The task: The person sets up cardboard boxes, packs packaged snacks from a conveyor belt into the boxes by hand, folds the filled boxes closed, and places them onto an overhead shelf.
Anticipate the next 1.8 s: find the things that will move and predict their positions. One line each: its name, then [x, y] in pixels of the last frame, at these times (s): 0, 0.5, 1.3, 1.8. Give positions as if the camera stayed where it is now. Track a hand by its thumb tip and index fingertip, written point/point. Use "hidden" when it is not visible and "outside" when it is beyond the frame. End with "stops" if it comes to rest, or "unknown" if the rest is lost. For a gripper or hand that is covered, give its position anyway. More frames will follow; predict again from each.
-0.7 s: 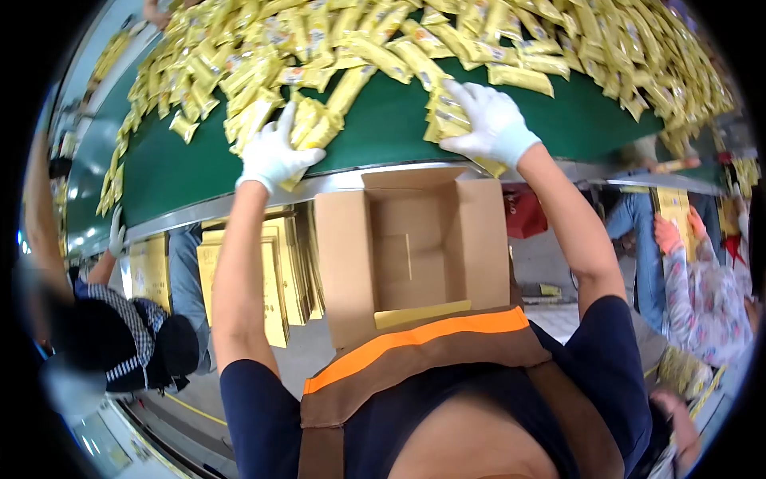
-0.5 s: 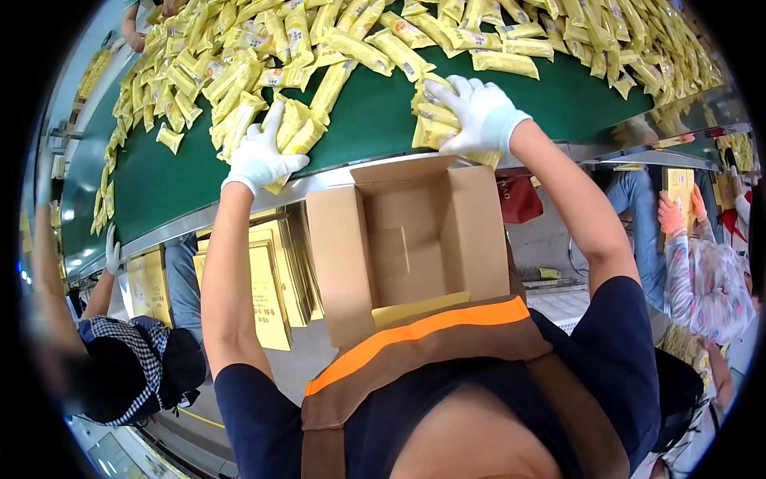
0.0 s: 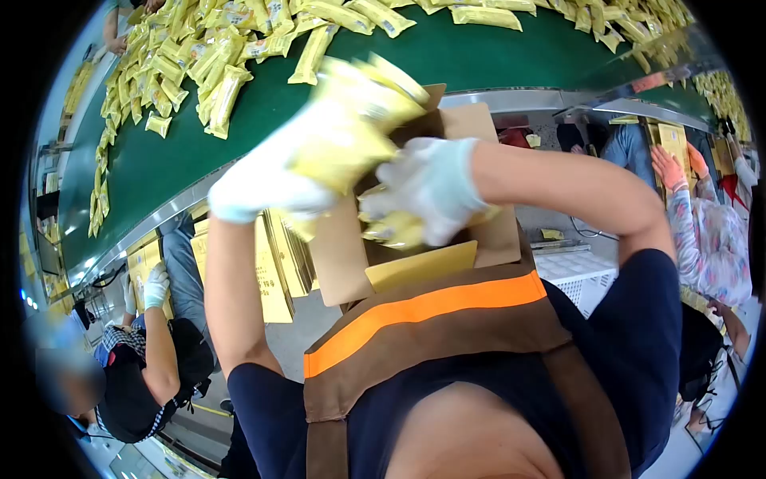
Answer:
bunch of yellow snack packets: [353, 122] [423, 170] [404, 149] [404, 149]
bunch of yellow snack packets: [405, 223] [401, 241] [415, 210] [415, 210]
yellow snack packet: [312, 54] [312, 54] [312, 54] [340, 69]
loose cluster of yellow snack packets: [383, 12] [383, 12] [383, 12] [368, 29]
left hand: [320, 178]/[346, 109] [409, 193]/[431, 141] [291, 51]/[262, 24] [328, 97]/[319, 73]
right hand: [425, 231]/[373, 201] [414, 259]/[382, 231] outside [370, 18]/outside

